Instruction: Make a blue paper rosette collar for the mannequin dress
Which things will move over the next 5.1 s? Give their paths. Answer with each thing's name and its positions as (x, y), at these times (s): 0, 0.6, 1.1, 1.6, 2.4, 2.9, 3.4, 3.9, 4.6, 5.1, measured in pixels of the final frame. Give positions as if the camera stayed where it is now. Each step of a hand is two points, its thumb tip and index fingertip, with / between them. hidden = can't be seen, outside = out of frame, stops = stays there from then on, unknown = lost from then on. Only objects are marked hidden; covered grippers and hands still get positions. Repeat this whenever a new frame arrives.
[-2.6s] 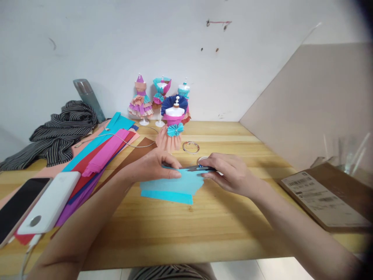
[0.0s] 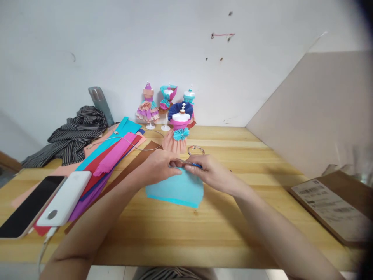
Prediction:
light blue crepe paper sheet: (175, 187) (178, 181) (180, 180) (183, 177) (185, 177) (187, 174) (188, 176) (185, 181) (185, 177) (182, 176)
small blue-handled scissors: (192, 164) (193, 162) (197, 161) (202, 151) (183, 161) (185, 160) (184, 160) (182, 165) (206, 167) (205, 161)
left hand: (179, 172)/(183, 170) (167, 166)/(164, 161) (167, 156)/(161, 164) (167, 158)/(161, 165) (173, 160)/(172, 162) (172, 158)/(169, 169) (172, 166)/(174, 163) (174, 169)/(170, 170) (170, 170)/(167, 172) (169, 168)/(166, 170)
right hand: (184, 166)/(185, 174) (186, 164)/(195, 172) (189, 163)/(197, 172) (189, 155)/(186, 162) (173, 164)/(182, 170) (177, 164)/(183, 169) (176, 166)/(184, 170) (177, 168)/(185, 172) (208, 166)/(217, 176) (207, 164)/(205, 163)

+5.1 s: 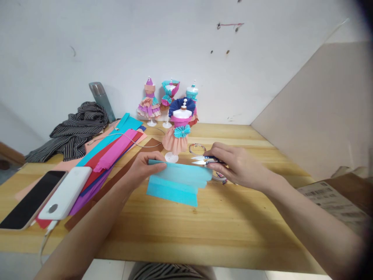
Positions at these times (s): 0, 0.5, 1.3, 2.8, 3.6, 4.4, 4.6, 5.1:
light blue crepe paper sheet: (182, 175) (180, 179) (179, 181) stops
small blue-handled scissors: (206, 160) (203, 162) (201, 163) (197, 166) (195, 169) stops
thin blue paper strip: hidden hidden hidden (179, 182) (183, 183) (187, 183) (188, 183) (194, 182)
left hand: (168, 166)/(165, 169) (167, 165)/(163, 166) (167, 167)/(163, 167) (166, 170)/(163, 170) (163, 173)/(162, 172) (167, 171)/(164, 171) stops
right hand: (208, 163)/(206, 162) (205, 165)/(201, 159) (203, 168)/(200, 161) (198, 172)/(195, 164) (198, 175)/(194, 166) (198, 175)/(194, 165) stops

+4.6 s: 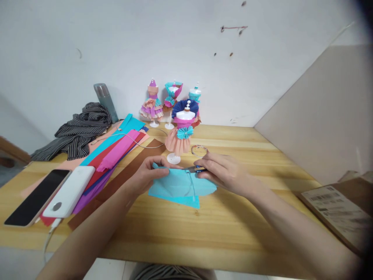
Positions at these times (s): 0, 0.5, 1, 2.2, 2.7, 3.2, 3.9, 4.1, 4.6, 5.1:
light blue crepe paper sheet: (181, 184) (181, 184) (180, 184) (178, 184) (179, 184) (178, 185) (178, 179) stops
small blue-handled scissors: (196, 169) (196, 168) (194, 169) (191, 168) (191, 168) (191, 168) (192, 165) (191, 165) stops
thin blue paper strip: (191, 184) (197, 182) (197, 182) (193, 184) (193, 184) (189, 180) (188, 175) (187, 175) stops
left hand: (170, 172)/(167, 172) (170, 173)/(168, 172) (170, 173)/(168, 173) (171, 174)/(170, 175) (172, 173)/(171, 174) (173, 173)/(170, 173) (174, 168)/(177, 165) (175, 168)/(177, 166) (174, 169)/(177, 170) (175, 168)/(177, 167)
right hand: (200, 175)/(196, 166) (199, 175)/(195, 165) (198, 175)/(193, 166) (194, 176)/(189, 166) (194, 177)/(189, 166) (194, 176)/(190, 165) (195, 172)/(190, 163) (193, 171)/(189, 162) stops

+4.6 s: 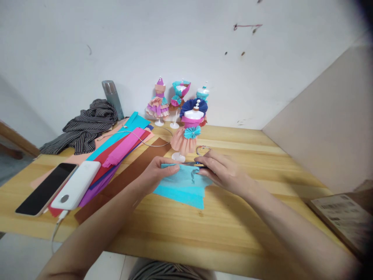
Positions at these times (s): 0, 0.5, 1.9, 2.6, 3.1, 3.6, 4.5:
left hand: (182, 168)/(184, 170) (182, 167)/(184, 166) (182, 168)/(182, 172) (182, 167)/(183, 159) (178, 162)/(178, 169) (179, 160)/(180, 171) (181, 166)/(178, 173)
right hand: (199, 171)/(195, 162) (199, 173)/(194, 163) (200, 169)/(194, 161) (199, 167)/(193, 162) (198, 168)/(193, 161) (195, 167)/(190, 159) (192, 169)/(188, 161)

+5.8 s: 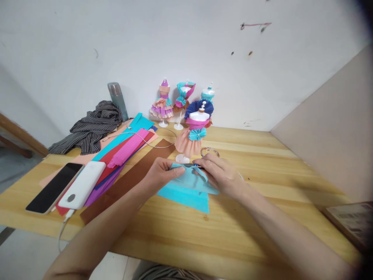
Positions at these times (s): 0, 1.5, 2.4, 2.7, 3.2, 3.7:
light blue crepe paper sheet: (188, 180) (186, 182) (186, 183) (188, 192) (191, 210) (179, 222)
small blue-handled scissors: (195, 165) (190, 165) (193, 165) (214, 172) (254, 169) (253, 166)
thin blue paper strip: (201, 173) (193, 173) (198, 176) (239, 179) (273, 182) (272, 179)
right hand: (198, 169)/(193, 164) (193, 172)/(187, 163) (196, 170)/(190, 163) (201, 174)/(198, 163) (234, 164)/(236, 169) (232, 161)/(235, 166)

